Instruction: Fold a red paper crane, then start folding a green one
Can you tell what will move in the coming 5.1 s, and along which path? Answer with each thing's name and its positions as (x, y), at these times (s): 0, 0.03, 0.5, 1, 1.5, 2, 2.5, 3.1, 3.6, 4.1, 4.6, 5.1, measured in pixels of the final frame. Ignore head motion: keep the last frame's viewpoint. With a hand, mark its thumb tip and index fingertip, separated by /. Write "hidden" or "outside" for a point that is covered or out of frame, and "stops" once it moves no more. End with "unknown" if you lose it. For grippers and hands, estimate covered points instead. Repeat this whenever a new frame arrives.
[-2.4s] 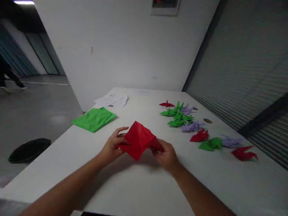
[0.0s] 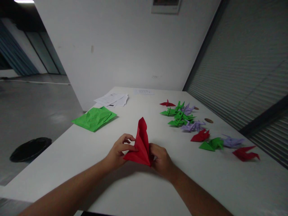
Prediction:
red origami paper: (141, 148) (141, 147) (142, 153) (140, 151) (141, 157) (136, 144) (139, 155) (140, 151) (139, 150) (135, 162) (133, 162) (137, 155)
left hand: (137, 155)/(139, 151) (137, 155)/(138, 151) (137, 155)/(135, 152) (137, 154)/(132, 139) (135, 154)/(134, 141) (127, 144)/(132, 133) (135, 150)/(139, 141) (133, 148)/(135, 138) (135, 149)/(138, 145) (133, 150)/(131, 141) (134, 147)/(132, 142) (133, 141)/(137, 140)
right hand: (142, 157)/(141, 157) (142, 157)/(142, 157) (142, 158)/(142, 157) (142, 158)/(142, 160) (142, 157)/(141, 157) (151, 148)/(149, 154) (150, 161)/(145, 161) (151, 155)/(149, 157) (147, 156)/(146, 156) (145, 160)/(140, 163) (145, 161)/(140, 163) (143, 156)/(145, 155)

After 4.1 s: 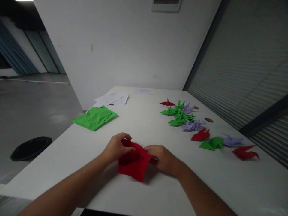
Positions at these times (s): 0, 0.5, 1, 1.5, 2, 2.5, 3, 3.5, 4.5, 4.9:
red origami paper: (135, 161) (133, 161) (137, 154) (143, 146) (140, 141) (141, 138) (141, 138) (141, 137) (139, 149) (140, 149)
left hand: (133, 149)/(131, 140) (134, 146)/(132, 141) (133, 140)/(137, 139) (137, 156)/(135, 134) (137, 144)/(129, 136) (141, 152)/(135, 137) (140, 150)/(134, 137) (141, 150)/(135, 136) (140, 149)/(139, 147) (142, 150)/(141, 147)
right hand: (145, 159)/(140, 162) (145, 160)/(140, 162) (143, 155)/(145, 154) (146, 146)/(151, 145) (143, 146)/(148, 138) (141, 145)/(147, 137) (150, 138)/(155, 134) (142, 143)/(144, 145) (146, 153)/(140, 148) (147, 150)/(141, 150)

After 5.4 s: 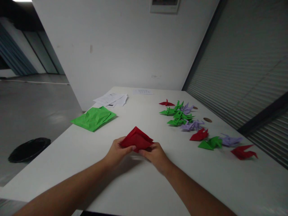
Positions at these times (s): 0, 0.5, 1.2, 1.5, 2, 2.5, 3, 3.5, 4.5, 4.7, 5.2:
red origami paper: (137, 139) (135, 137) (137, 139) (143, 139) (135, 141) (136, 141) (138, 140) (139, 143) (142, 147) stops
left hand: (136, 147)/(136, 141) (134, 141)/(133, 140) (128, 140)/(132, 137) (127, 135)/(134, 135) (143, 163)/(146, 156) (136, 147)/(136, 150) (134, 142)/(132, 143) (134, 143)/(130, 135) (137, 158)/(141, 157) (136, 154)/(139, 156) (131, 148)/(136, 146)
right hand: (137, 151)/(137, 147) (139, 146)/(141, 150) (146, 145)/(144, 148) (149, 147)/(148, 149) (142, 148)/(141, 152) (140, 148)/(140, 145) (143, 144)/(146, 149) (146, 141)/(149, 147) (146, 155)/(140, 149) (148, 154)/(143, 149) (151, 152)/(147, 150)

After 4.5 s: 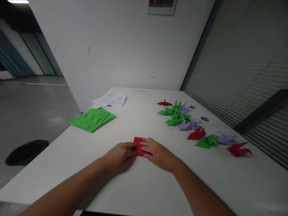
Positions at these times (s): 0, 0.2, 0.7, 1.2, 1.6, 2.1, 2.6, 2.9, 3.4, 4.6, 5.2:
left hand: (135, 157)/(139, 157) (134, 154)/(138, 155) (129, 147)/(135, 146) (132, 148)/(133, 144) (132, 151)/(136, 151) (132, 150)/(139, 149) (134, 156)/(140, 150) (133, 155)/(138, 151) (133, 158)/(138, 157) (135, 168)/(144, 158) (126, 151)/(135, 145)
right hand: (144, 154)/(138, 149) (146, 153)/(141, 148) (149, 152)/(145, 149) (148, 158)/(143, 155) (146, 164)/(142, 160) (154, 150)/(143, 146) (153, 154)/(143, 150) (154, 155)/(142, 150) (147, 151)/(146, 155) (149, 147)/(147, 150) (147, 150)/(144, 151)

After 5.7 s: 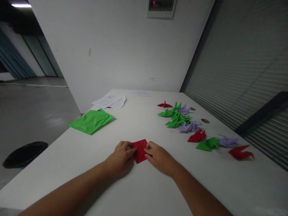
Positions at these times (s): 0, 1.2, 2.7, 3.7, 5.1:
left hand: (130, 158)/(138, 151) (133, 158)/(139, 155) (135, 168)/(140, 158) (132, 157)/(136, 153) (132, 161)/(140, 158)
right hand: (146, 154)/(143, 156) (146, 156)/(144, 157) (146, 169)/(139, 151) (145, 153)/(144, 156) (150, 152)/(154, 155)

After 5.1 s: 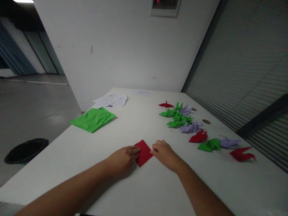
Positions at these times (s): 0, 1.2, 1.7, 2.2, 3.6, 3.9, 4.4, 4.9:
red origami paper: (143, 153) (143, 154) (142, 156) (142, 156) (144, 147) (143, 150) (141, 156) (141, 156)
left hand: (133, 160)/(141, 157) (132, 163)/(141, 158) (131, 169)/(138, 163) (129, 174)/(139, 166) (126, 147)/(131, 145) (135, 161)/(143, 156) (134, 166)/(142, 162) (133, 169)/(142, 163)
right hand: (152, 151)/(155, 155) (151, 151)/(156, 151) (153, 150)/(158, 149) (152, 148)/(154, 150) (147, 157)/(146, 163) (143, 169)/(142, 172) (156, 159)/(142, 155) (148, 156)/(144, 156)

